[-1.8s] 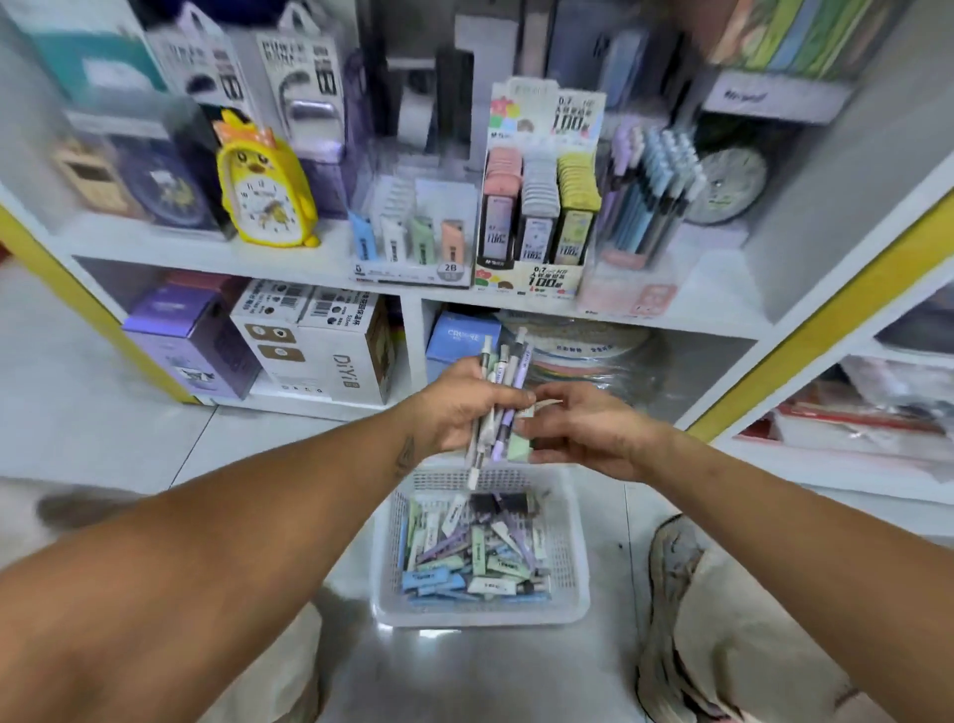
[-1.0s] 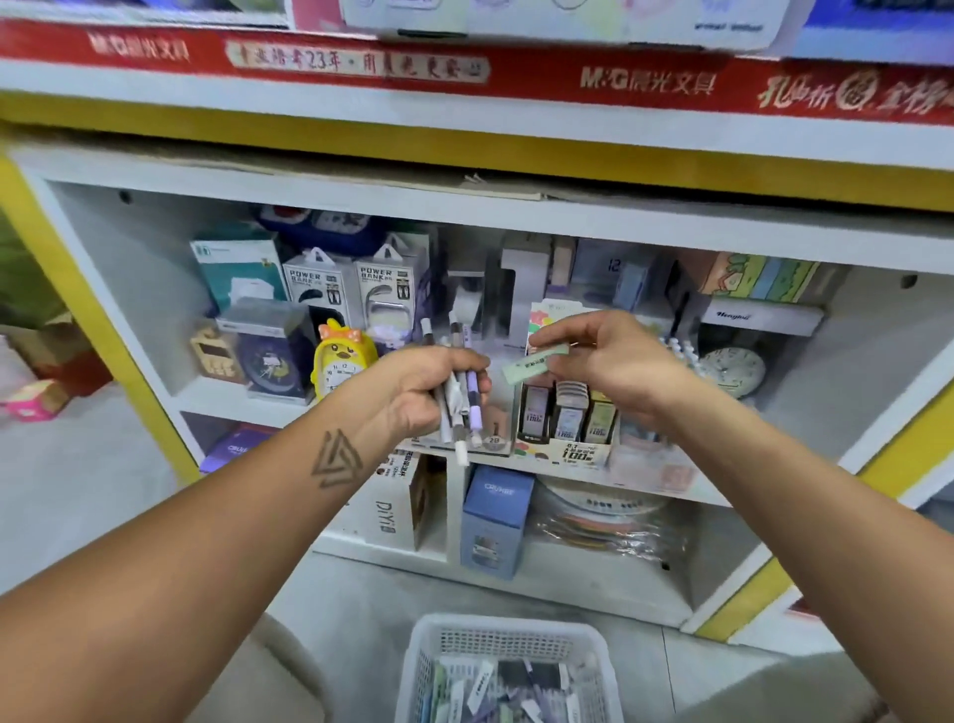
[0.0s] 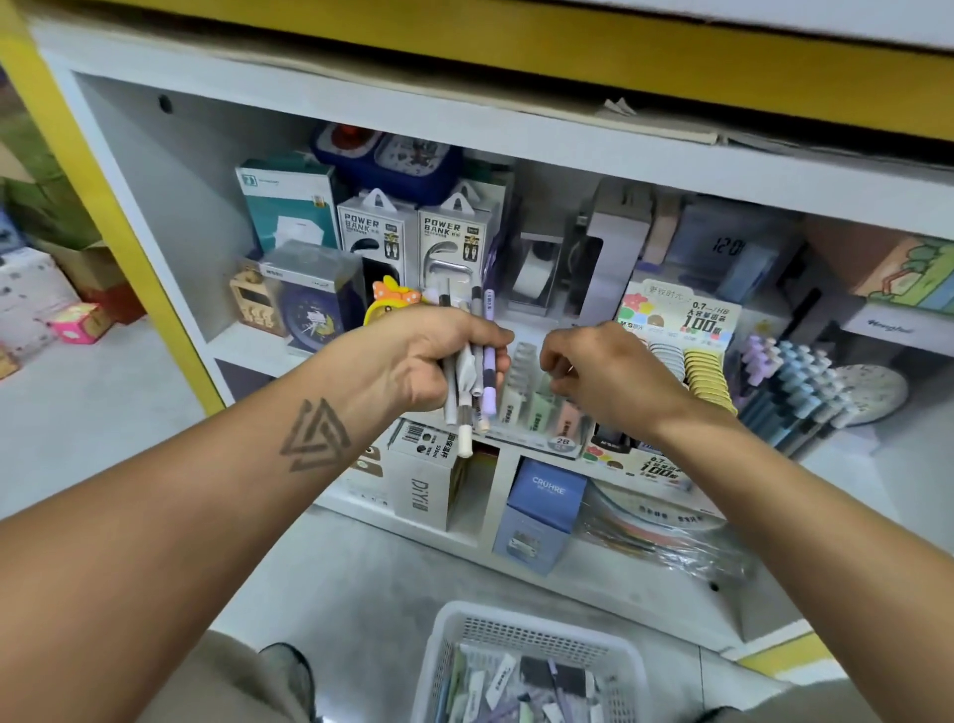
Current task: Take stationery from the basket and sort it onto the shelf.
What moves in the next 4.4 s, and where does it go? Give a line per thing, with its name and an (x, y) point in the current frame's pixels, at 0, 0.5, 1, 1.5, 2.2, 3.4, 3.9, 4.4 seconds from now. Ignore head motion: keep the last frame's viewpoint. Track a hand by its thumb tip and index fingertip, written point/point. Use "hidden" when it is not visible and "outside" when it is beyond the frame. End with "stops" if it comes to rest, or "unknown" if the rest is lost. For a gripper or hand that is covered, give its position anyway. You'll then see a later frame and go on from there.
bunch of pens and lead cases: (470, 367) (493, 390) (580, 369) (644, 389) (671, 401) (629, 383) (516, 364) (452, 364)
purple pen: (489, 355) (519, 375) (709, 379) (751, 375) (780, 414) hidden hidden hidden
white lead refill case: hidden hidden hidden hidden hidden (729, 358) (607, 327) (564, 319)
left hand: (507, 348)/(505, 352) (555, 372)/(551, 370) (634, 337)/(634, 344) (714, 372)/(695, 368) (728, 379)/(728, 376) (701, 363)/(694, 360) (564, 340)/(558, 343) (485, 327)/(486, 329)
right hand: (566, 380)/(550, 376) (529, 329)/(531, 345) (669, 343)/(666, 344) (829, 381)/(820, 369) (796, 393)/(804, 394) (695, 370)/(689, 344) (649, 325)/(648, 309) (588, 311)/(586, 306)

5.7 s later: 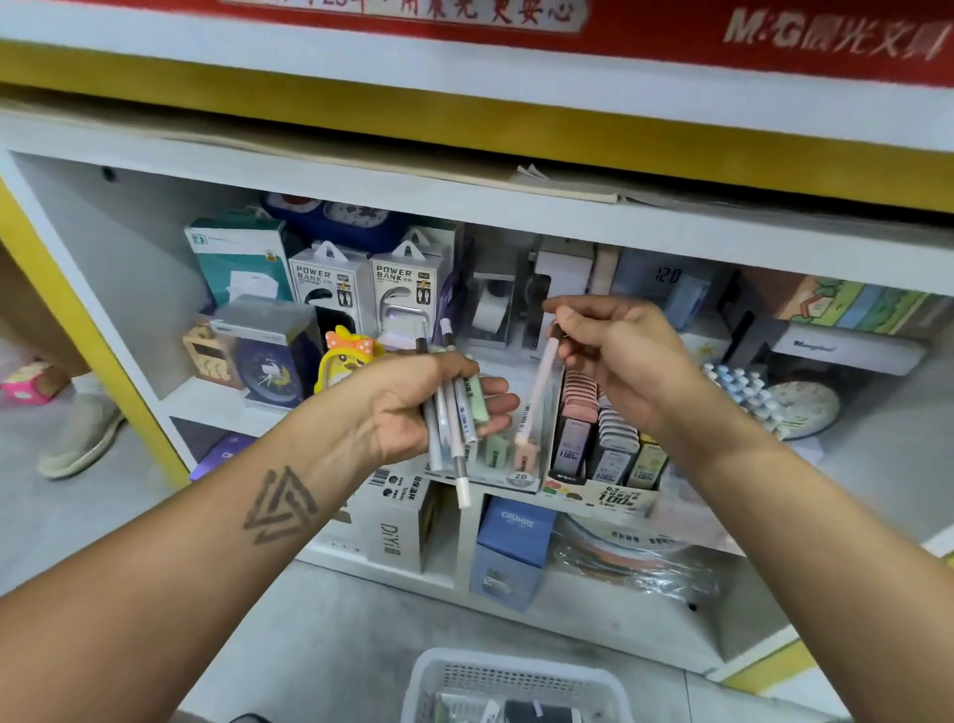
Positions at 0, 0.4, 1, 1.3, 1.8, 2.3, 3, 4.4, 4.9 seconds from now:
bunch of pens and lead cases: (450, 410) (548, 422) (629, 448) (624, 441) (625, 444) (602, 418) (508, 392) (429, 405) (482, 409)
pale pink pen: (538, 388) (712, 411) (727, 436) (724, 433) (717, 437) hidden hidden hidden hidden
green lead refill case: (475, 398) (580, 408) (664, 428) (659, 426) (666, 428) (674, 375) (622, 369) (503, 422) hidden
grey pen: hidden hidden hidden hidden hidden hidden hidden (451, 379) (557, 403)
pale pink pen: hidden hidden hidden hidden hidden hidden hidden (434, 432) (492, 434)
left hand: (485, 377)/(498, 383) (596, 393)/(603, 398) (678, 419)/(674, 415) (664, 418)/(667, 416) (675, 420)/(673, 405) (642, 383)/(643, 381) (540, 359)/(544, 361) (470, 374)/(475, 371) (527, 374)/(537, 377)
right hand: (563, 323)/(553, 313) (741, 328)/(745, 323) (736, 400)/(755, 402) (739, 400)/(748, 405) (730, 397)/(722, 403) (709, 386)/(702, 378) (660, 380)/(658, 365) (520, 404)/(499, 408) (585, 324)/(581, 316)

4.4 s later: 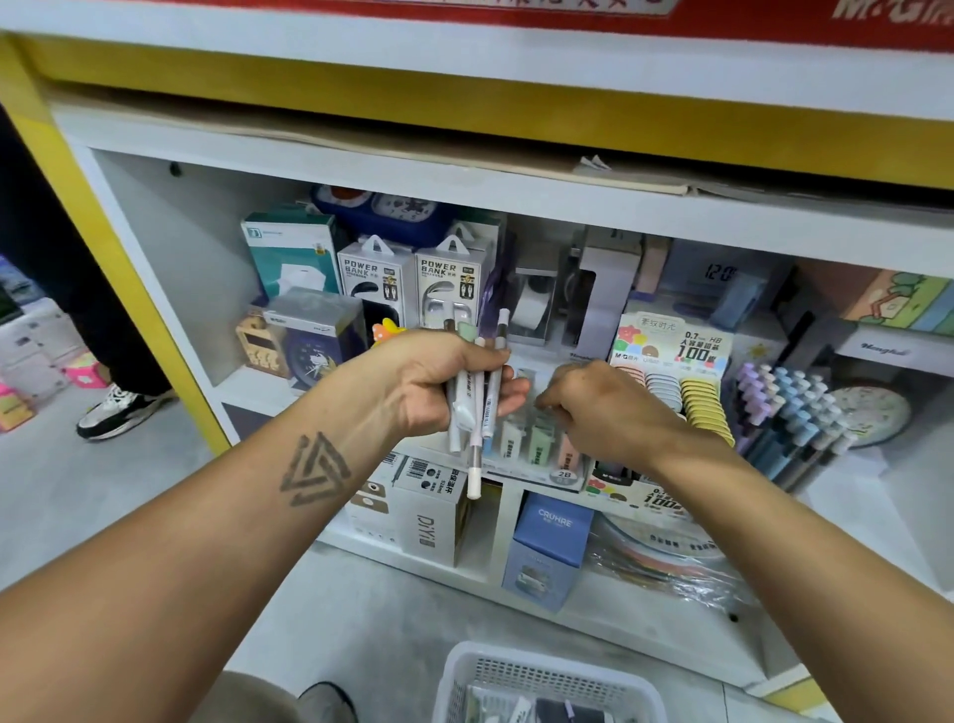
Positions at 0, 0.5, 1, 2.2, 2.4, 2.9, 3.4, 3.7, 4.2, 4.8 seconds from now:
bunch of pens and lead cases: (473, 398) (526, 404) (536, 384) (705, 423) (715, 428) (701, 426) (701, 401) (662, 395) (684, 407) (701, 407)
grey pen: (495, 373) (602, 399) (640, 391) (844, 467) (839, 466) (828, 472) hidden hidden hidden hidden
pale pink pen: (477, 425) (536, 429) (546, 415) (733, 445) (743, 450) (734, 445) (755, 424) (809, 374) (796, 436) (783, 450)
white lead refill case: hidden hidden hidden (709, 424) (720, 432) (708, 427) (715, 407) (678, 401) (706, 417) (735, 418)
green lead refill case: hidden hidden hidden (690, 359) (697, 363) (685, 358) (678, 344) (647, 343) (672, 375) (696, 375)
grey pen: hidden hidden hidden (681, 425) (690, 427) (679, 422) (684, 411) (649, 394) (664, 416) (686, 421)
left hand: (513, 368)/(520, 365) (572, 369)/(583, 372) (556, 363)/(562, 348) (742, 399)/(737, 380) (747, 404)/(746, 387) (736, 399)/(738, 380) (732, 376)/(745, 365) (699, 373)/(701, 366) (714, 403)/(719, 390) (745, 395)/(753, 374)
right hand: (561, 400)/(539, 404) (633, 319)/(629, 311) (692, 321)/(689, 315) (860, 426)/(872, 425) (851, 441)/(863, 445) (845, 451)/(856, 459) (774, 458)/(784, 438) (889, 375)/(884, 360) (809, 415)/(797, 395) (789, 401)/(779, 392)

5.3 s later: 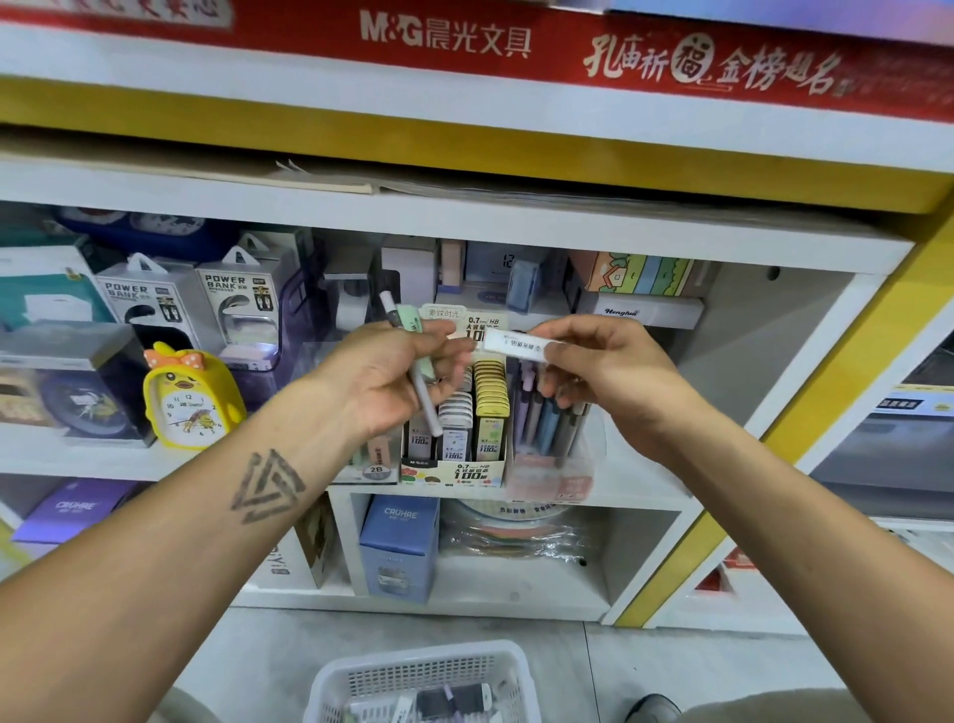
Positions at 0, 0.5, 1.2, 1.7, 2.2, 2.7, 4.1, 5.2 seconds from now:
bunch of pens and lead cases: (416, 361) (343, 362) (243, 390) (223, 385) (225, 376) (331, 360) hidden hidden
white lead refill case: (516, 346) (462, 363) (349, 350) (342, 364) (332, 369) hidden hidden hidden
green lead refill case: (416, 337) (349, 336) (250, 377) (234, 361) (240, 358) (348, 321) (374, 382) hidden
grey pen: (413, 370) (339, 370) (241, 400) (216, 408) (198, 425) (326, 384) (292, 384) (304, 396)
left hand: (449, 343)/(462, 334) (374, 345)/(386, 337) (262, 362)/(270, 354) (235, 365)/(254, 359) (244, 353)/(250, 355) (354, 324)/(358, 321) (303, 365)/(291, 355) (326, 378)/(325, 367)
right hand: (550, 356)/(533, 346) (487, 361)/(474, 351) (372, 330)/(363, 326) (352, 349)/(345, 350) (347, 362)/(328, 359) (378, 351)/(372, 334) (385, 363)/(383, 362) (324, 324)/(322, 310)

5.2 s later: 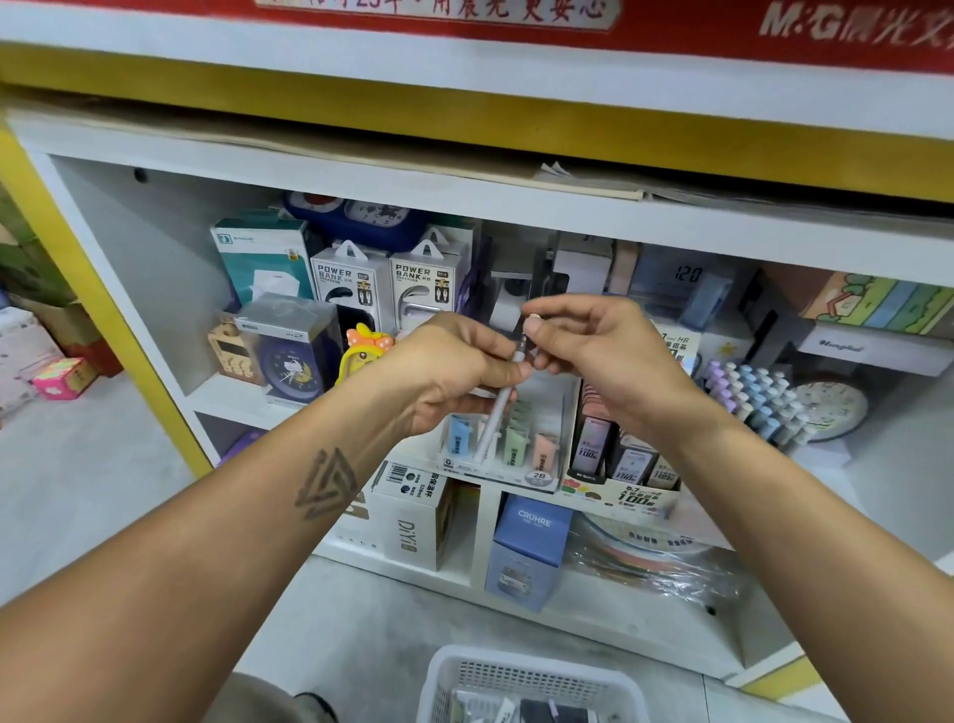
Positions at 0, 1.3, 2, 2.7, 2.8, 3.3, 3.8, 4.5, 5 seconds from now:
grey pen: (502, 395) (792, 469) (791, 480) hidden hidden hidden hidden hidden hidden
left hand: (527, 381)/(526, 369) (711, 487)/(734, 443) (722, 494)/(729, 474) (517, 720)/(515, 681) outside outside outside outside outside
right hand: (532, 327)/(526, 312) (811, 419)/(826, 414) (817, 457)/(801, 454) outside/(609, 722) outside outside outside outside outside

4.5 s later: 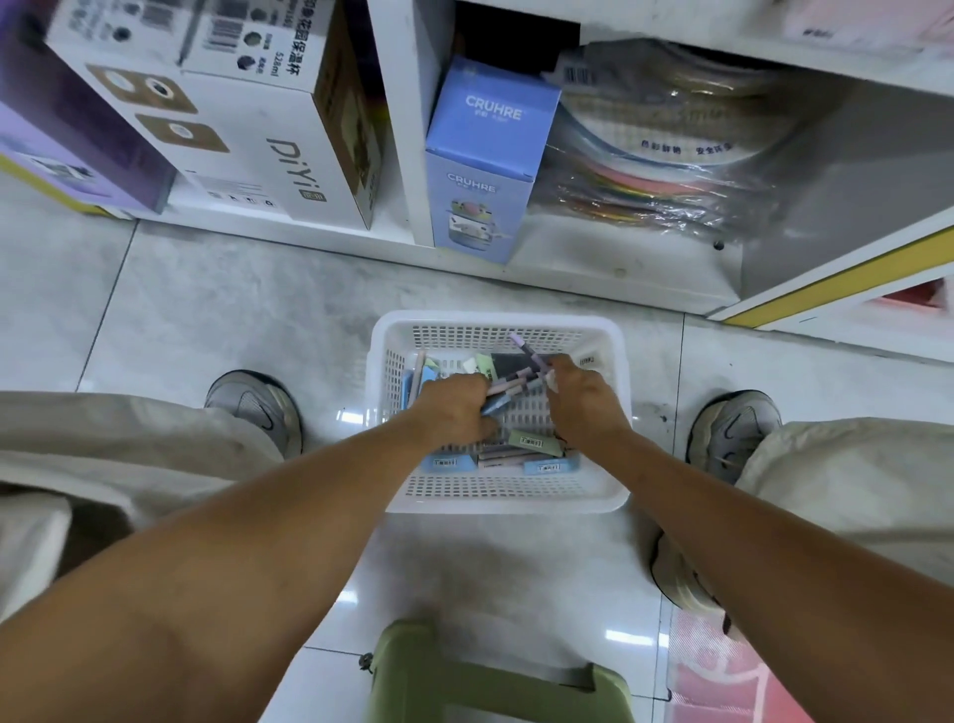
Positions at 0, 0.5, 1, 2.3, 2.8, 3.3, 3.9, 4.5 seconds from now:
bunch of pens and lead cases with blue pen: (504, 391) (483, 384) (523, 334) hidden hidden outside hidden hidden
white lead refill case: hidden (535, 405) (612, 355) hidden outside outside hidden hidden
green lead refill case: hidden (556, 419) (577, 374) hidden hidden outside outside outside
left hand: (492, 420)/(481, 405) (499, 413)/(486, 401) (579, 367)/(561, 353) unknown
right hand: (560, 382)/(551, 367) (550, 381)/(544, 381) (571, 330)/(561, 316) unknown

